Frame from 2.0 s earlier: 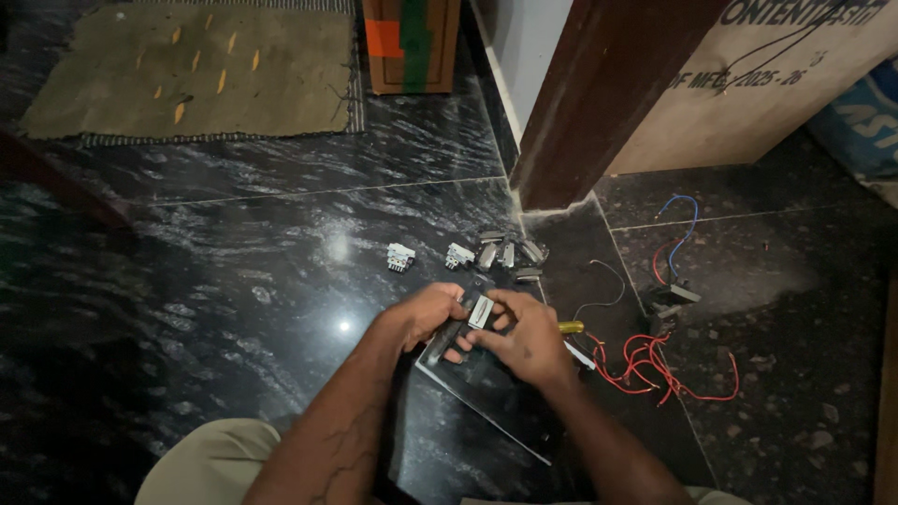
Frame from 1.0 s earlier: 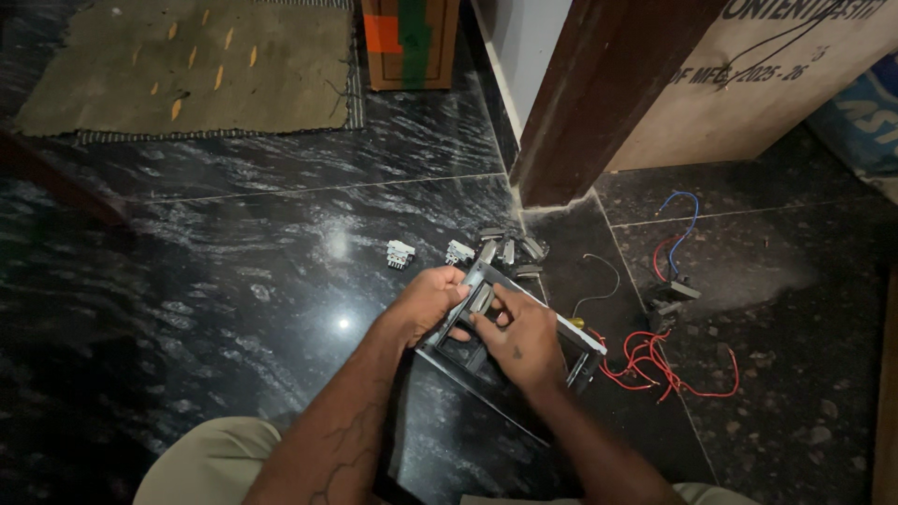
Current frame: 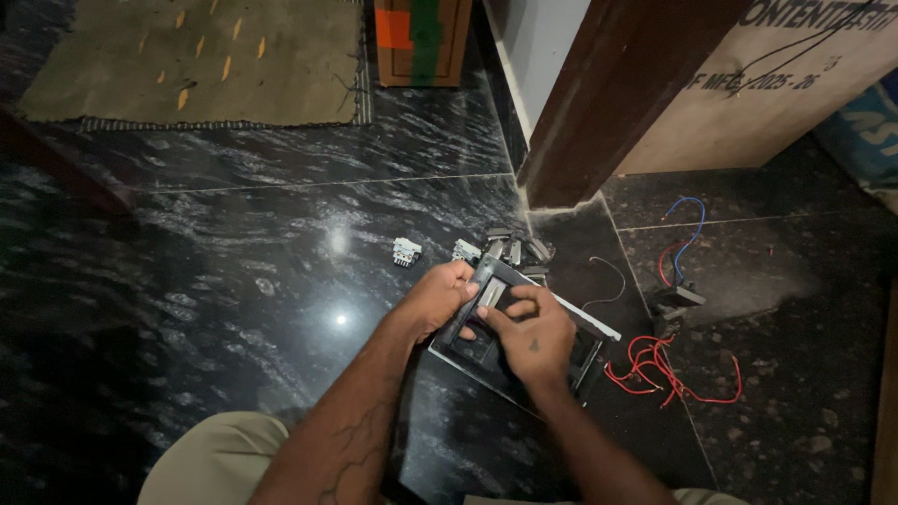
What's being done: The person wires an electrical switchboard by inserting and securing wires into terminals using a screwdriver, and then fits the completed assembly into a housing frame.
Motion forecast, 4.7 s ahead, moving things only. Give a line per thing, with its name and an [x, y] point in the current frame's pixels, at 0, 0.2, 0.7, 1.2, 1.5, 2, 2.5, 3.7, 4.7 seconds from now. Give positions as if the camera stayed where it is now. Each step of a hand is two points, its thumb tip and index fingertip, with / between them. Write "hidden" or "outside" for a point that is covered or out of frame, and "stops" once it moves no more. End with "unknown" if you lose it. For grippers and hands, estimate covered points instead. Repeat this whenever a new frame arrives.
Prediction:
narrow grey switch module: [490, 296] [486, 295] [484, 310] [483, 309] [483, 310] [484, 314] [488, 312] [483, 309] [498, 311]
left hand: [478, 284]/[482, 288] [475, 286]/[478, 289] [483, 302]/[470, 310] [483, 313]/[473, 309] [483, 315]/[474, 311] [475, 305]/[481, 306] [480, 305]/[484, 305] [475, 306]/[459, 302] [473, 301]/[459, 310]
right hand: [481, 312]/[509, 294] [486, 312]/[533, 304] [482, 330]/[494, 331] [480, 331]/[500, 337] [482, 332]/[504, 338] [485, 337]/[511, 341] [484, 337]/[512, 338] [482, 334]/[502, 330] [477, 317]/[509, 316]

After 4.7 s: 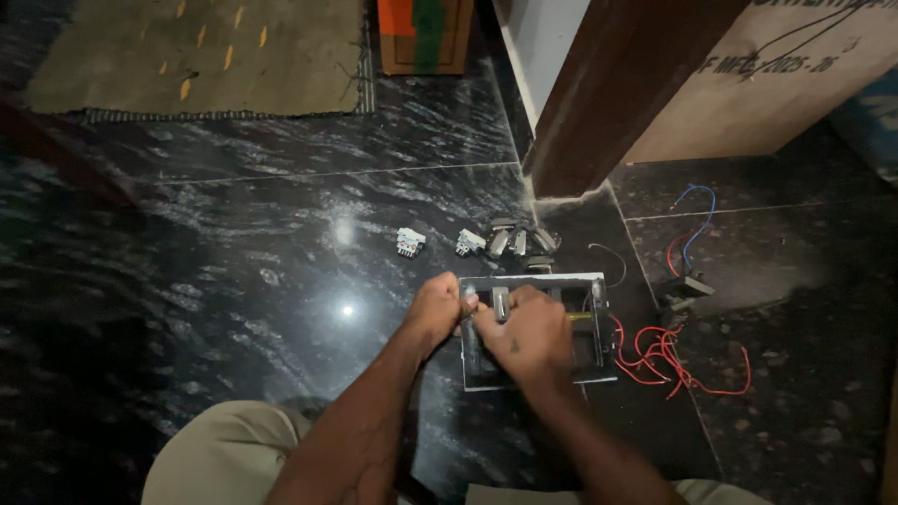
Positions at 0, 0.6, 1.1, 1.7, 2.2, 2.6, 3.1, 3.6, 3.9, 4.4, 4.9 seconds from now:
black switchboard frame: [535, 331] [540, 331] [538, 328] [539, 329] [537, 325] [539, 330] [538, 339] [513, 361] [500, 374] [488, 371] [499, 371]
narrow grey switch module: [501, 303] [493, 307] [494, 303] [493, 303] [492, 302] [494, 303] [492, 309] [474, 325] [469, 330] stops
yellow screwdriver: [577, 317] [577, 317] [577, 317] [577, 317] [577, 317] [577, 317] [577, 317] hidden hidden hidden [554, 322]
left hand: [476, 294]/[463, 302] [484, 294]/[468, 300] [480, 293]/[471, 295] [482, 292]/[471, 296] [480, 290]/[473, 292] [484, 291]/[477, 289] [496, 304]/[481, 296] [491, 302]/[483, 306] [490, 294]/[473, 312] [449, 269]/[439, 290] [415, 271]/[424, 238]
right hand: [480, 309]/[512, 308] [482, 321]/[502, 312] [486, 314]/[502, 309] [485, 312]/[501, 321] [491, 323]/[541, 300] [484, 323]/[522, 316] [480, 329]/[533, 327] [492, 344]/[524, 354] [498, 340]/[522, 346] [518, 321]/[520, 308] [570, 318]/[550, 302]

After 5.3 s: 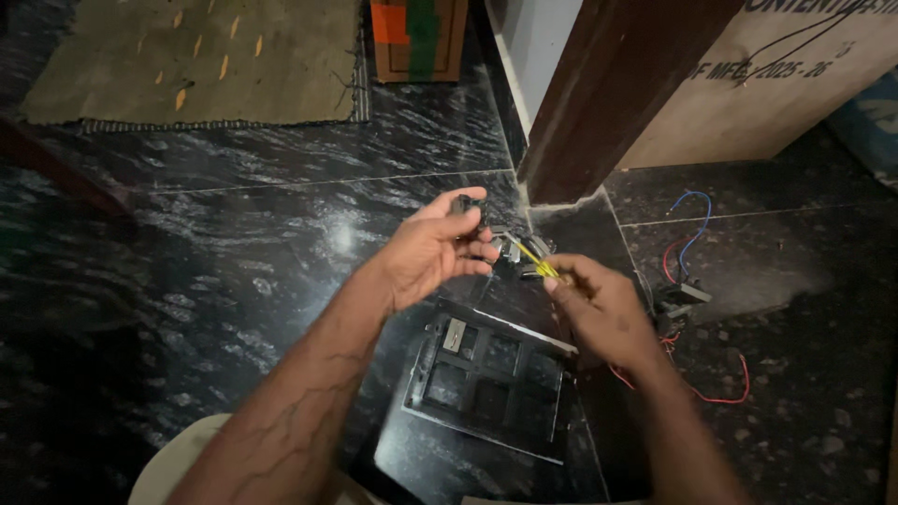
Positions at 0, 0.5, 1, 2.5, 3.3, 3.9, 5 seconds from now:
grey-white socket module: [469, 215] [475, 248] [478, 249] [484, 269] stops
yellow screwdriver: [539, 264] [552, 268] [542, 268] [532, 289] [536, 281] [541, 288] [536, 283]
left hand: [469, 214]/[482, 196] [467, 232]/[486, 233] [471, 233]/[486, 233] [480, 249]/[494, 254] stops
right hand: [551, 286]/[548, 274] [546, 266]/[547, 261] [546, 265]/[541, 263] [545, 276]/[532, 292] [541, 282]/[536, 283] [549, 277]/[538, 278] [539, 286]/[535, 280]

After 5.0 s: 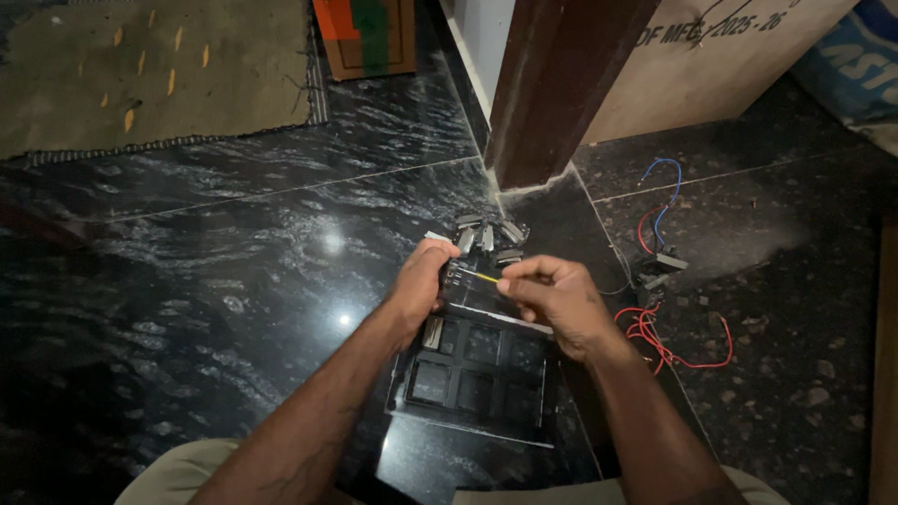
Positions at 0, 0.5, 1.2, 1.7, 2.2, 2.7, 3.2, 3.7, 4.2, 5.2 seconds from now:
grey-white socket module: [450, 276] [452, 270] [465, 265] [447, 263] [464, 270] [465, 269] [468, 268] [465, 271] [459, 261] [456, 258]
yellow screwdriver: [500, 282] [505, 275] [502, 285] [508, 273] [509, 276] [509, 277] [483, 269] [518, 271] [523, 268] [527, 265]
left hand: [442, 254]/[458, 254] [443, 259]/[456, 254] [467, 268]/[466, 248] [450, 259]/[446, 245] [463, 261]/[468, 246] [462, 260]/[467, 244] [464, 265]/[468, 243] [457, 261]/[467, 246] [449, 249]/[468, 237] [444, 245]/[458, 234]
right hand: [506, 284]/[502, 278] [507, 289]/[507, 279] [491, 289]/[495, 274] [505, 281]/[507, 266] [494, 277]/[503, 258] [494, 278]/[502, 261] [486, 286]/[487, 268] [503, 274]/[517, 264] [514, 267]/[521, 261] [518, 266]/[525, 257]

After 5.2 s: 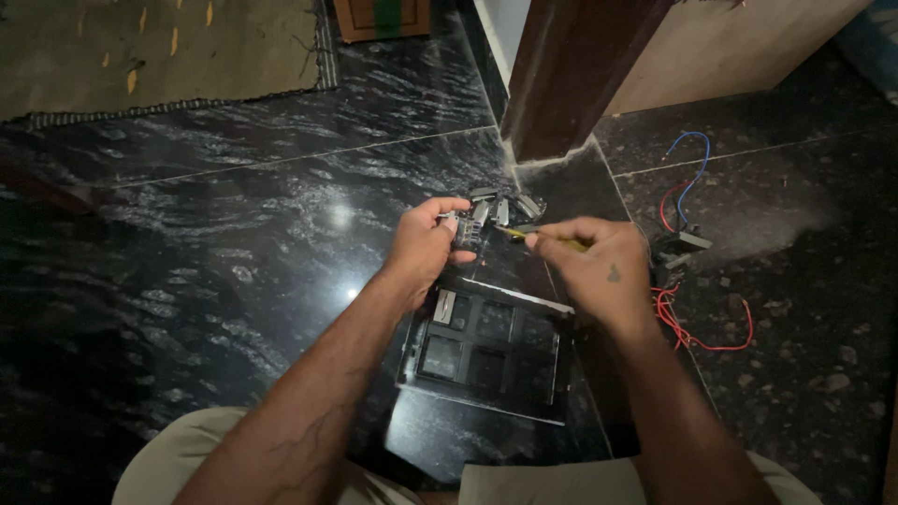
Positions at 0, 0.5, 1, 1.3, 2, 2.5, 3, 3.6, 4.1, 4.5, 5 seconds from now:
grey-white socket module: [467, 233] [469, 237] [472, 234] [472, 235] [470, 237] [471, 239] [469, 241] [469, 244] [470, 251] stops
yellow screwdriver: [543, 240] [525, 247] [528, 243] [527, 245] [521, 251] [522, 252] [532, 256] [517, 252] [527, 260] [515, 257] [517, 261]
left hand: [455, 219]/[469, 208] [462, 225]/[482, 214] [463, 224]/[480, 208] [467, 226]/[484, 210] [466, 226]/[483, 212] [467, 230]/[485, 216] [463, 229]/[481, 217] [461, 232]/[477, 218] [463, 239]/[478, 224] stops
right hand: [534, 242]/[541, 232] [527, 249]/[528, 245] [539, 241]/[537, 248] [534, 257]/[540, 247] [526, 244]/[523, 264] [531, 256]/[539, 269] [520, 261]/[527, 255] [517, 246]/[519, 270] [516, 264]/[526, 263] [515, 258]/[521, 260] [523, 254]/[525, 270]

